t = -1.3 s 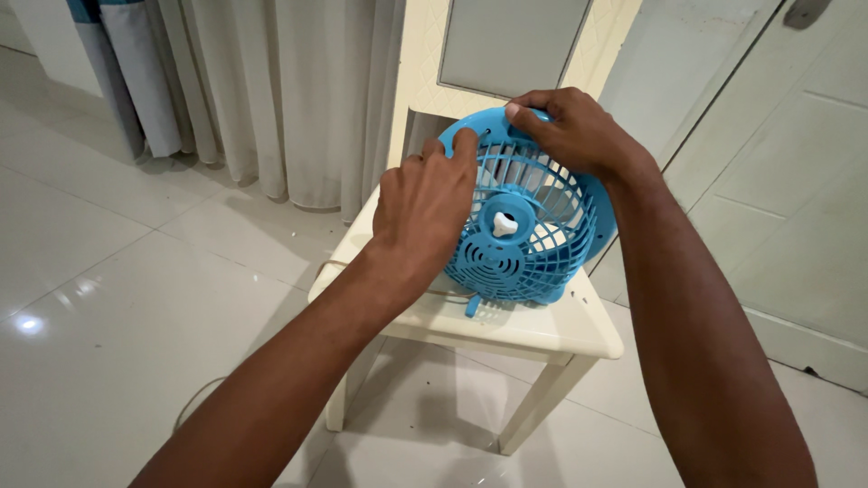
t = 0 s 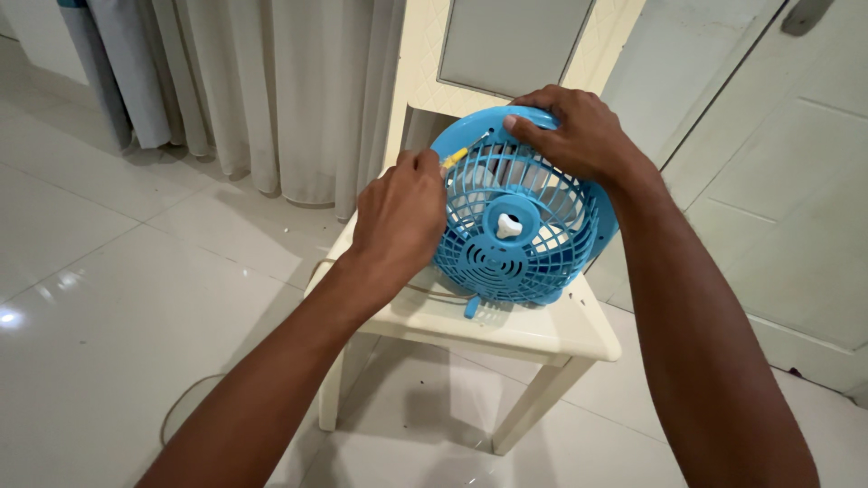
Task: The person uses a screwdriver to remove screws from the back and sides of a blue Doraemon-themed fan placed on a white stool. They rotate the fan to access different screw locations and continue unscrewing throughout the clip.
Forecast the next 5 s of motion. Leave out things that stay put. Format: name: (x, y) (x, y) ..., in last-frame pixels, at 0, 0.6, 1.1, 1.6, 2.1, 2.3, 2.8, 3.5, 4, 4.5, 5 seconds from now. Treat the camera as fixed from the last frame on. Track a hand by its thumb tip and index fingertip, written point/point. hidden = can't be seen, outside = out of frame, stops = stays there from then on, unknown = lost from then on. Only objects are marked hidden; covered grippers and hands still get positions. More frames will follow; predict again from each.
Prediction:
blue Doraemon fan: (518, 206) (503, 203) (502, 207) (497, 210) (499, 200) (504, 196) (536, 219) (533, 225) (507, 198) (496, 191) (478, 189)
yellow-handled screwdriver: (454, 157) (384, 147) (401, 145) (415, 150) (425, 152) (445, 157) (559, 223) (573, 243) (484, 178) (449, 176) (416, 176)
small dark screw: hidden hidden hidden hidden hidden hidden hidden hidden (510, 287) (508, 288) (527, 283)
left hand: (434, 181)/(428, 173) (430, 164)/(409, 162) (434, 168)/(421, 166) (447, 175)/(438, 161) (471, 173)/(451, 164) (491, 178)/(465, 162) (568, 247)/(550, 209) (570, 266)/(560, 227) (519, 200)/(488, 177) (491, 193)/(456, 171) (464, 188)/(431, 175)
right hand: (508, 125)/(521, 109) (504, 122)/(512, 106) (505, 130)/(514, 110) (506, 130)/(506, 112) (550, 122)/(565, 92) (623, 164)/(602, 144) (636, 249)/(602, 212) (621, 277)/(595, 244) (543, 289)/(533, 273) (512, 292)/(508, 284) (542, 272)/(537, 266)

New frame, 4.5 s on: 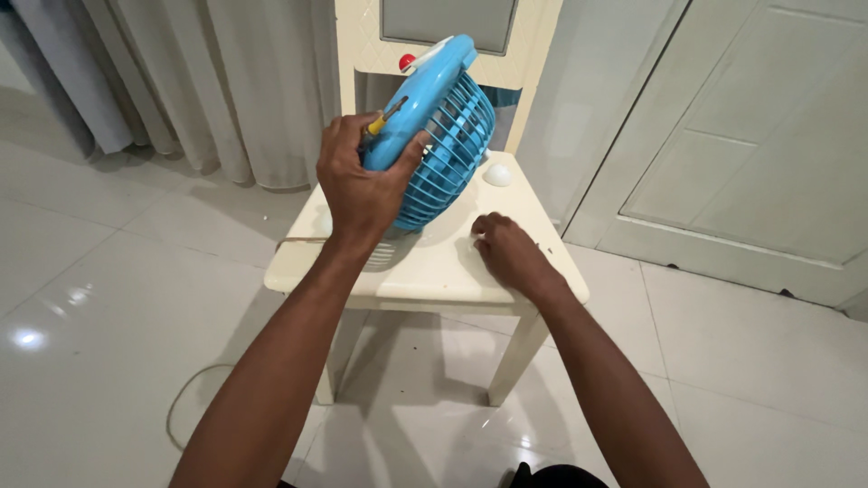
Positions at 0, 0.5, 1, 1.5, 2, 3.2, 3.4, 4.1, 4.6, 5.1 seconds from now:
blue Doraemon fan: (429, 136) (409, 136) (411, 138) (404, 135) (403, 136) (403, 139) (404, 140) (403, 141) (418, 136) (437, 136)
yellow-handled screwdriver: (376, 126) (341, 132) (340, 137) (332, 137) (331, 136) (326, 138) (329, 138) (331, 135) (335, 92) (336, 88)
small dark screw: (476, 239) (497, 231) (488, 230) (481, 230) (484, 227) (557, 259) (557, 261) stops
left hand: (422, 138)/(383, 120) (393, 137)/(358, 129) (393, 139)/(358, 134) (384, 138)/(352, 141) (384, 138)/(350, 141) (379, 138)/(346, 141) (381, 139)/(346, 143) (383, 138)/(350, 143) (382, 107)/(369, 101) (374, 106)/(373, 103)
right hand: (479, 242)/(475, 234) (511, 217)/(505, 212) (495, 227)/(484, 221) (488, 229)/(484, 227) (489, 226)/(487, 226) (565, 258)/(563, 258) (561, 258)/(560, 256) (575, 255)/(570, 248) (539, 214)/(546, 186) (515, 165)/(544, 112)

